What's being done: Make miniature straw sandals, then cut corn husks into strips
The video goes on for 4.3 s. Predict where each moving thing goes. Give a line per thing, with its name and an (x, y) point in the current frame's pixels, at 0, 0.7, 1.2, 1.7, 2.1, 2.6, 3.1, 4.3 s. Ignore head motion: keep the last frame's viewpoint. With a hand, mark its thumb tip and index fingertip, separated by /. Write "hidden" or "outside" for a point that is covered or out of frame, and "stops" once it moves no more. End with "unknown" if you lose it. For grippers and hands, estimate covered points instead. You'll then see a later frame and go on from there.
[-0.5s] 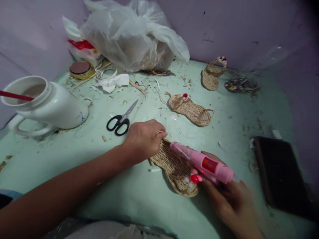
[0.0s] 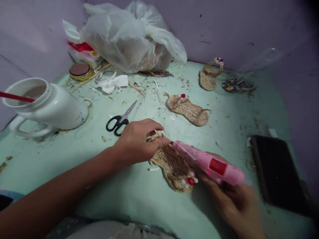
pink hot glue gun: (214, 149) (227, 133) stops
miniature straw sandal with red and white beads: (172, 165) (170, 162) (167, 165) (167, 165) (168, 165) (166, 166) stops
left hand: (165, 139)/(161, 132) (149, 142)/(147, 146) (155, 141)/(157, 141) (157, 138)/(157, 141) (155, 140)/(154, 144) (155, 141)/(158, 143) stops

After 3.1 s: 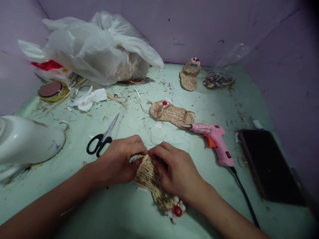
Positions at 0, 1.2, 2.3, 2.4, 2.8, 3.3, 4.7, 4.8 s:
pink hot glue gun: (214, 134) (214, 134) (214, 134) (217, 142) (218, 127) (219, 131) stops
miniature straw sandal with red and white beads: (157, 187) (156, 187) (155, 152) (155, 152) (155, 153) (155, 160) (151, 181) (151, 181)
left hand: (141, 160)/(145, 162) (141, 160)/(144, 161) (132, 158)/(131, 147) (131, 156)/(130, 147) (136, 160)/(132, 146) (140, 170)/(134, 154) (132, 158)/(132, 159) (132, 158)/(132, 160)
right hand: (158, 164)/(148, 159) (158, 163)/(150, 159) (218, 156)/(223, 153) (215, 160)/(229, 162) (218, 139)/(228, 139) (166, 184)/(154, 169) (156, 160)/(153, 162) (156, 155)/(152, 151)

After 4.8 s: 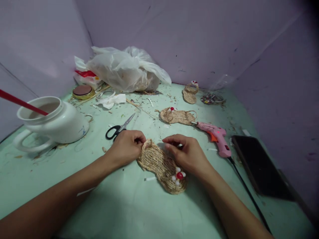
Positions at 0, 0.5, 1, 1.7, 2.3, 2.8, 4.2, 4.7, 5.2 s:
miniature straw sandal with red and white beads: (161, 167) (161, 168) (162, 166) (161, 165) (166, 166) (166, 165) (166, 168) stops
left hand: (146, 146)/(145, 148) (148, 145)/(149, 146) (142, 146)/(149, 147) (143, 145)/(148, 148) (159, 177)/(164, 159) (160, 172)/(161, 162) (160, 175)/(161, 167) (161, 174)/(161, 165) (162, 177)/(165, 161)
right hand: (166, 145)/(162, 143) (156, 147)/(157, 147) (161, 147)/(158, 149) (168, 149)/(164, 146) (169, 185)/(174, 146) (171, 179)/(173, 156) (173, 181)/(174, 158) (172, 184)/(184, 148) (169, 182)/(175, 146)

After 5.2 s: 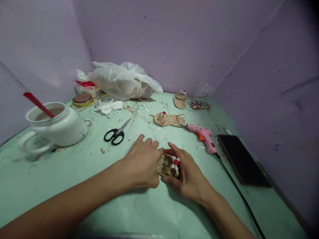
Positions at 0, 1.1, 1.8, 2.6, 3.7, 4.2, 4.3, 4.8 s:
miniature straw sandal with red and white beads: (162, 165) (160, 149) (157, 139) (164, 143) (168, 147) stops
left hand: (157, 171)/(159, 159) (130, 150)/(134, 148) (149, 148)/(142, 150) (156, 156)/(154, 158) (152, 158)/(154, 166) (151, 157)/(153, 165) (152, 156)/(151, 165) (148, 153)/(149, 161)
right hand: (164, 178)/(168, 145) (175, 151)/(187, 131) (184, 132)/(189, 124) (162, 150)/(158, 148) (172, 160)/(162, 158) (163, 155)/(163, 155) (165, 155)/(165, 156) (212, 143)/(215, 144)

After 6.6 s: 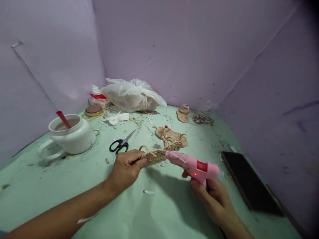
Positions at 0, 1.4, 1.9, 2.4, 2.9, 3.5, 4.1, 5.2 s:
pink hot glue gun: (197, 168) (195, 171) (200, 167) (194, 177) (190, 178) (190, 177) (195, 174) (190, 181)
right hand: (192, 182)/(185, 177) (191, 186)/(188, 185) (194, 183)/(191, 185) (189, 191)/(184, 183) (186, 191)/(179, 174) (187, 191)/(181, 179) (190, 188)/(184, 179) (191, 192)/(182, 176)

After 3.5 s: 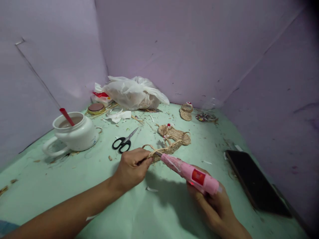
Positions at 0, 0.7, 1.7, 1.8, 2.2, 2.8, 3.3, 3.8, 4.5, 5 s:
pink hot glue gun: (193, 176) (199, 173) (194, 179) (201, 171) (221, 144) (211, 151) stops
left hand: (151, 159)/(154, 163) (151, 158)/(155, 160) (151, 160)/(154, 165) (152, 159)/(153, 165) (150, 157)/(150, 164) (150, 158)/(151, 164) (148, 153)/(147, 152) (146, 154)/(151, 151) (146, 151)/(152, 150) (147, 151)/(151, 150)

